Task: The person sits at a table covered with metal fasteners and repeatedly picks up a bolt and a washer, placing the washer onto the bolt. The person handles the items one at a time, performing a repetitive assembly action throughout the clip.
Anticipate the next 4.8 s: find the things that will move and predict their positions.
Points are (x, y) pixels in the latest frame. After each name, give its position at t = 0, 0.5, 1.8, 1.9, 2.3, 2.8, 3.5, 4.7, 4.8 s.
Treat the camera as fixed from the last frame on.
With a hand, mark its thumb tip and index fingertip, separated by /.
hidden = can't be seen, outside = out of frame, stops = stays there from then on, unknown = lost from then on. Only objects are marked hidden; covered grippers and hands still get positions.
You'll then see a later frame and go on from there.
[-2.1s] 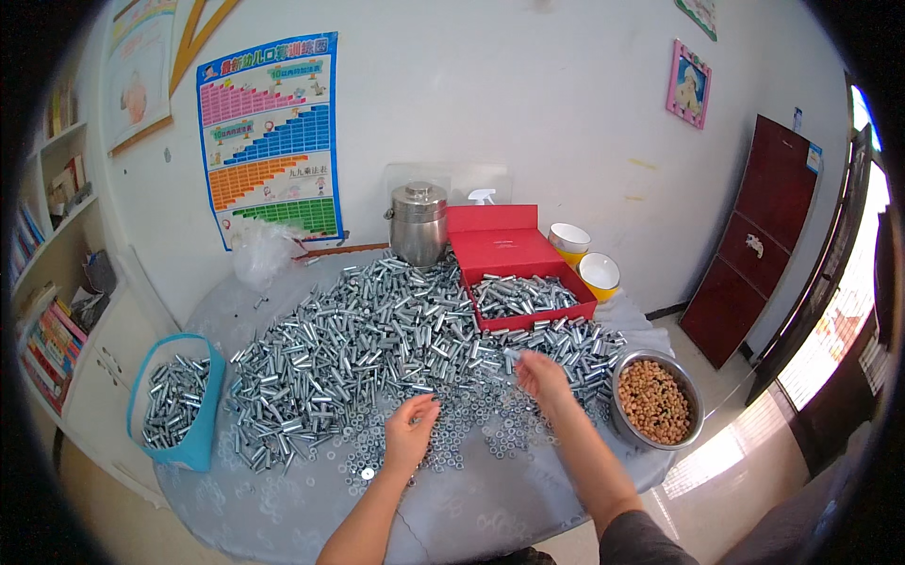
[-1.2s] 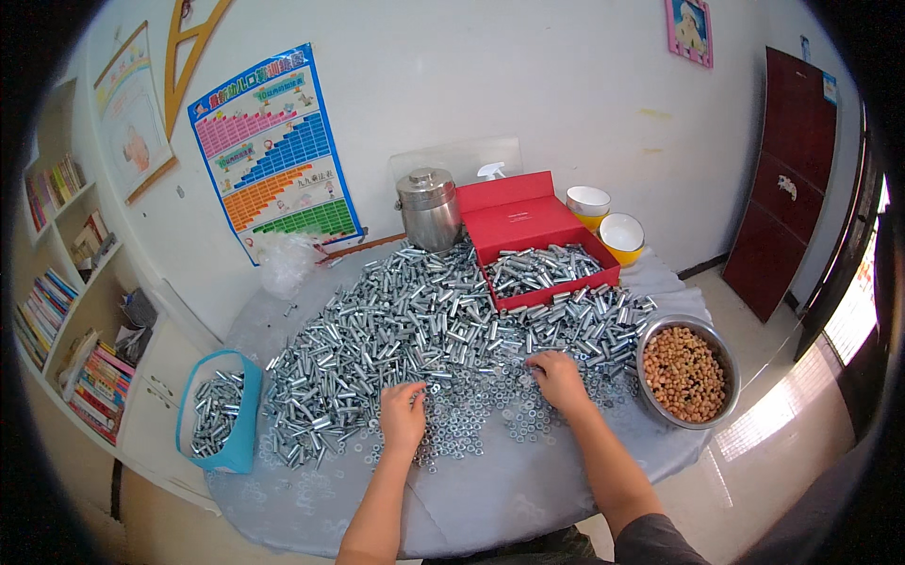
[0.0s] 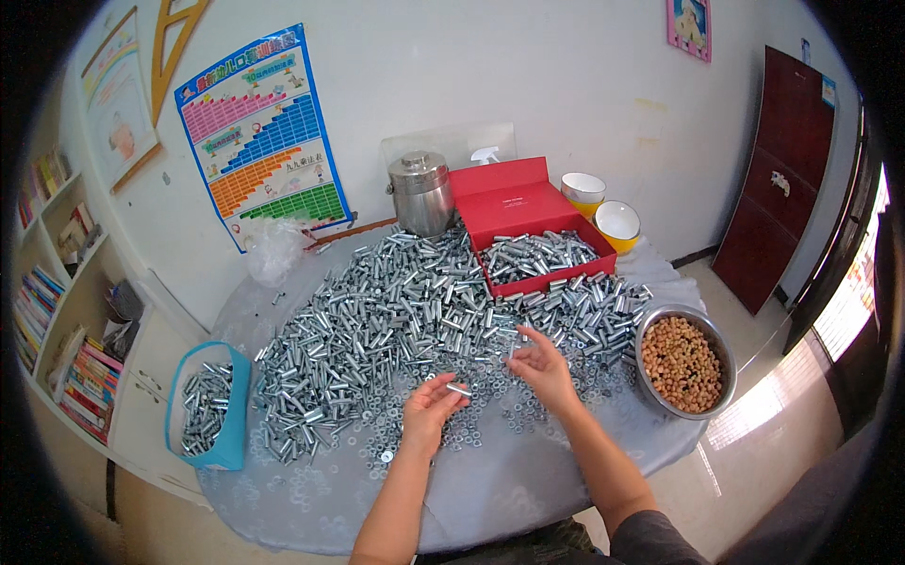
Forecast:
silver bolt: (457, 390) (469, 404) (467, 398) (468, 396) (477, 399) (465, 394) hidden (482, 402) (482, 402)
silver metal sleeve: (513, 342) (490, 368) (471, 397) (472, 395) (479, 397) (468, 391) hidden (482, 402) (482, 402)
left hand: (456, 393)/(453, 378) (474, 409)/(468, 398) (454, 396)/(457, 395) (455, 397)/(457, 397) (466, 402)/(469, 402) (454, 398)/(458, 397) unknown
right hand: (513, 361)/(516, 338) (491, 386)/(492, 364) (491, 399)/(492, 394) (494, 395)/(493, 389) (499, 387)/(494, 374) (534, 377)/(536, 369) (521, 382)/(523, 375) (500, 391)/(497, 387) (500, 392)/(497, 388)

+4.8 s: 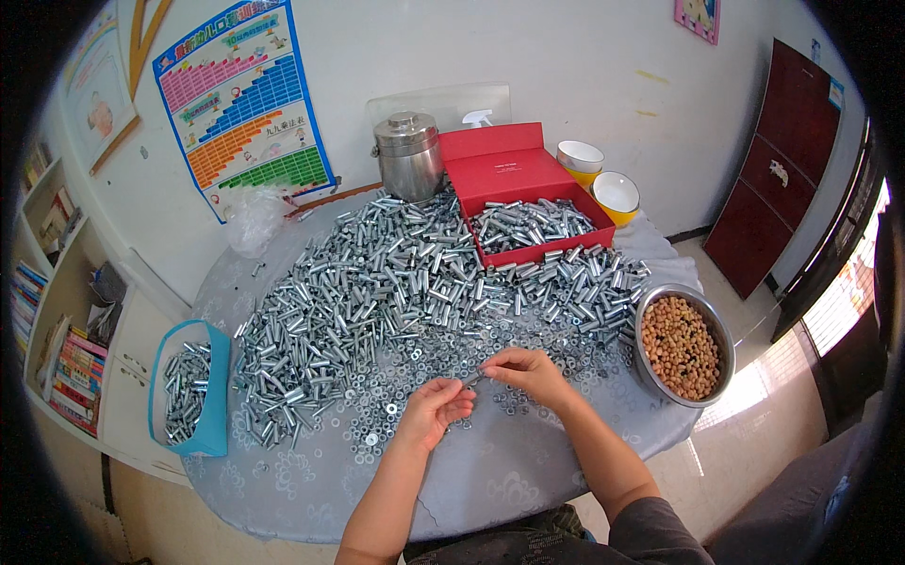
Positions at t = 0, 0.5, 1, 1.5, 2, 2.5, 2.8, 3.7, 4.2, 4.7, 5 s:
silver bolt: (471, 381) (459, 377) (471, 381) (477, 383) (465, 374) (464, 374) (470, 374) (529, 240) hidden hidden hidden
silver metal sleeve: (471, 381) (459, 377) (471, 381) (477, 383) (465, 374) (464, 374) (470, 374) (528, 238) hidden hidden hidden
small silver hex nut: hidden (498, 395) (488, 369) (491, 376) (478, 365) (477, 367) (484, 366) hidden hidden hidden hidden
silver bolt: hidden hidden hidden hidden hidden hidden hidden hidden hidden (402, 323) (420, 347)
silver metal sleeve: hidden hidden hidden hidden hidden hidden hidden hidden hidden (485, 304) (473, 335)
left hand: (451, 383)/(457, 384) (444, 379)/(448, 381) (452, 383)/(457, 385) (459, 385)/(463, 386) (447, 378)/(450, 380) (448, 378)/(452, 380) (452, 379)/(455, 381) (428, 368)/(432, 366) (403, 361)/(406, 348) (411, 344)/(411, 336) (413, 344)/(408, 331)
right hand: (490, 371)/(486, 367) (500, 399)/(500, 389) (493, 369)/(489, 365) (491, 368)/(494, 382) (497, 356)/(486, 371) (500, 355)/(488, 371) (495, 360)/(486, 361) (539, 254)/(536, 252) (504, 304)/(495, 296) (488, 312)/(487, 304) (490, 339)/(488, 327)

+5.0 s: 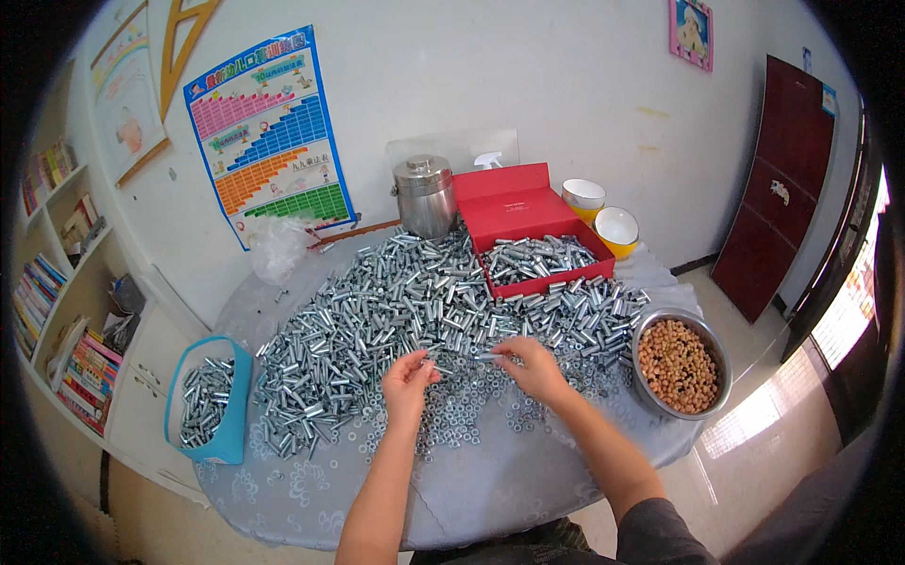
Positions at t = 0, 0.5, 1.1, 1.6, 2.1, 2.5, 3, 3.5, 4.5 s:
silver bolt: (437, 369) (463, 384) (466, 385) (470, 387) (484, 397) (482, 400) (474, 392) (476, 392) (482, 393)
silver metal sleeve: (486, 357) (485, 382) (469, 384) (472, 386) (485, 397) stops
small silver hex nut: hidden hidden hidden hidden hidden hidden hidden (528, 385) (500, 382)
left hand: (430, 365)/(427, 354) (445, 383)/(447, 377) (457, 390)/(461, 386) (459, 391)/(464, 387) (471, 398)/(478, 400) (467, 398)/(476, 399) (459, 393)/(467, 393) (461, 394)/(468, 395) (465, 397)/(472, 396)
right hand: (501, 362)/(500, 351) (494, 390)/(491, 379) (512, 388)/(515, 380) (503, 397)/(508, 392) (503, 386)/(500, 382) (501, 389)/(497, 380) (555, 375)/(555, 367) (531, 389)/(532, 376) (504, 385)/(505, 381)

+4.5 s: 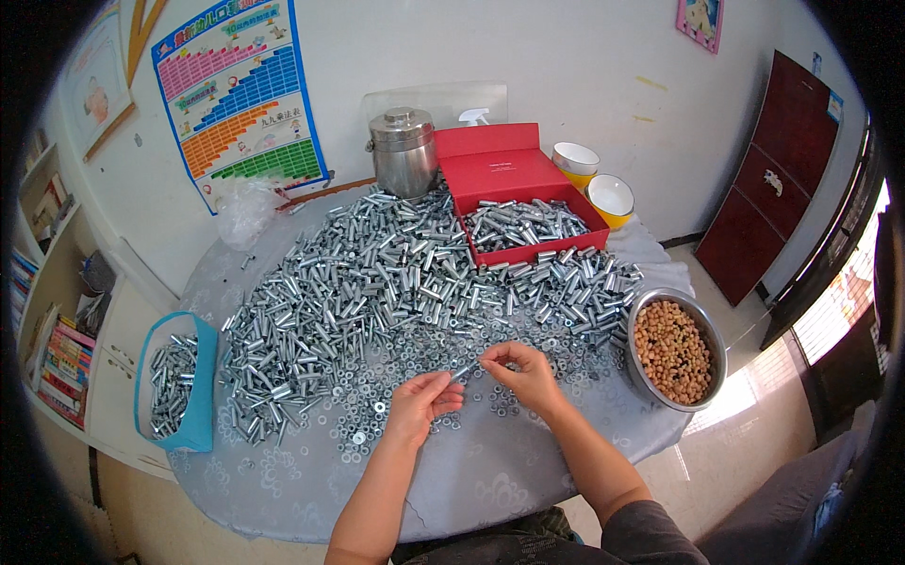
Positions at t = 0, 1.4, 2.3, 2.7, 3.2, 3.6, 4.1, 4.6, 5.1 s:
silver bolt: (461, 373) (463, 376) (459, 373) (461, 376) (471, 376) (485, 353) (524, 251) hidden hidden
silver metal sleeve: (461, 373) (463, 376) (459, 373) (461, 376) (471, 376) (483, 353) (524, 251) hidden hidden
silver bolt: hidden hidden hidden hidden hidden hidden (405, 317) (424, 340) (450, 365)
silver metal sleeve: hidden hidden hidden hidden hidden hidden hidden (469, 334) (480, 348)
left hand: (443, 377)/(450, 376) (444, 377)/(451, 379) (440, 374)/(448, 375) (444, 375)/(451, 376) (463, 384)/(461, 370) (402, 331)/(397, 315) (399, 332)/(401, 325) (427, 345)/(414, 338) (460, 373)/(445, 367)
right hand: (486, 365)/(486, 360) (487, 374)/(483, 359) (492, 360)/(482, 370) (493, 362)/(485, 371) (485, 369)/(483, 370) (499, 347)/(500, 350) (535, 256)/(531, 258) (487, 341)/(483, 326) (491, 350)/(486, 343)

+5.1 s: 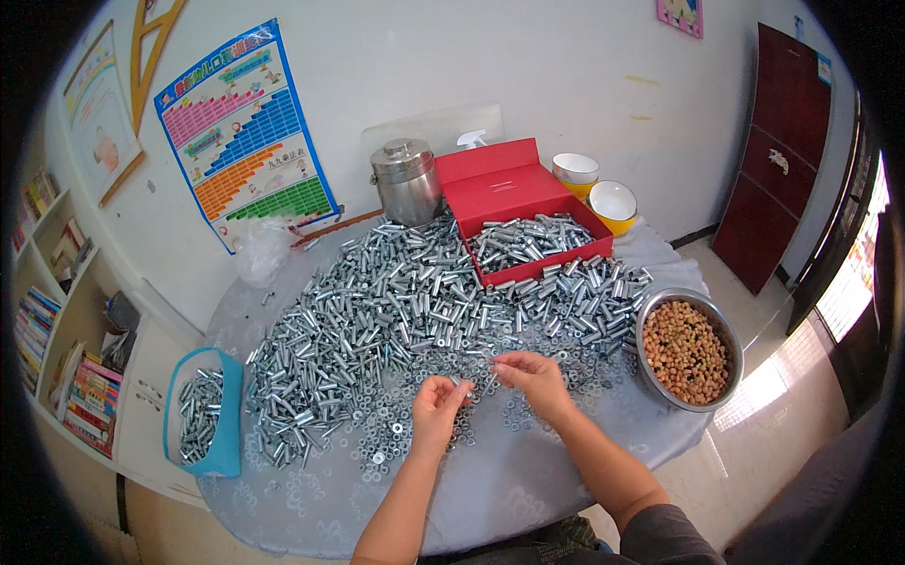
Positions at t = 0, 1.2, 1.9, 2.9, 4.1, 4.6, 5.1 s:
silver metal sleeve: (491, 366) (467, 387) (470, 388) (461, 378) (472, 382) (471, 381) (480, 386)
small silver washer: hidden (517, 388) (482, 389) hidden hidden hidden hidden
small silver hex nut: hidden hidden hidden hidden hidden (515, 388) (498, 374)
left hand: (472, 391)/(458, 387) (475, 395)/(467, 382) (455, 386)/(456, 388) (447, 383)/(452, 384) (457, 389)/(463, 390) (455, 388)/(460, 390) (462, 390)/(467, 393)
right hand: (500, 367)/(496, 360) (524, 393)/(522, 383) (491, 393)/(488, 388) (509, 391)/(511, 383) (511, 399)/(502, 388) (521, 394)/(524, 387) (504, 382)/(503, 370)

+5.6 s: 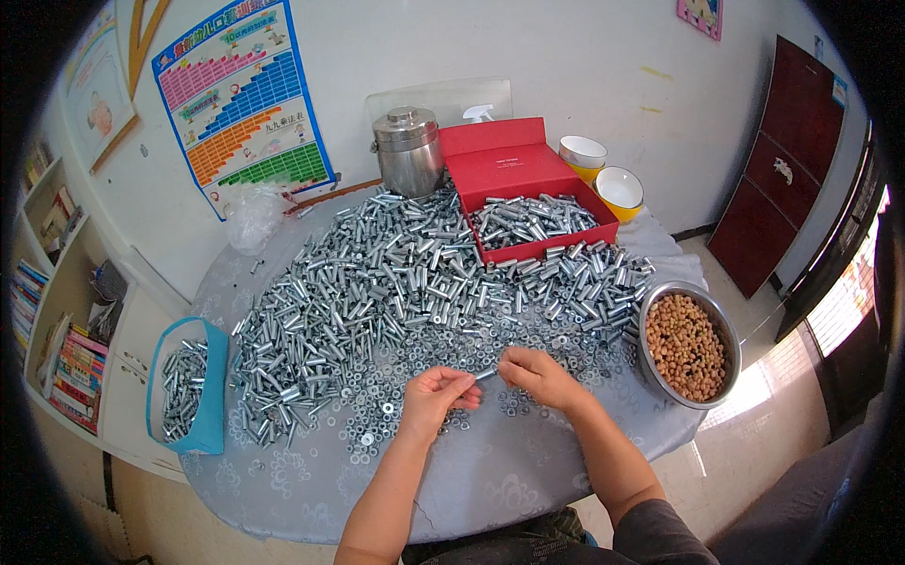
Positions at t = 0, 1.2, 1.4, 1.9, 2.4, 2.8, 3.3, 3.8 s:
silver bolt: (484, 374) (474, 368) (476, 373) (475, 369) (507, 298) hidden hidden hidden
silver metal sleeve: (484, 374) (474, 368) (476, 373) (475, 369) (506, 298) hidden hidden hidden
left hand: (467, 377)/(469, 379) (456, 369)/(459, 374) (458, 370)/(461, 375) (457, 369)/(459, 373) (448, 361)/(453, 356) (441, 360)/(447, 356) (437, 362)/(443, 358) (409, 340)/(403, 337)
right hand: (502, 371)/(504, 376) (498, 359)/(493, 364) (501, 359)/(497, 365) (507, 354)/(497, 361) (528, 303)/(523, 306) (567, 264)/(562, 257) (552, 323)/(554, 307) (546, 329)/(547, 319)

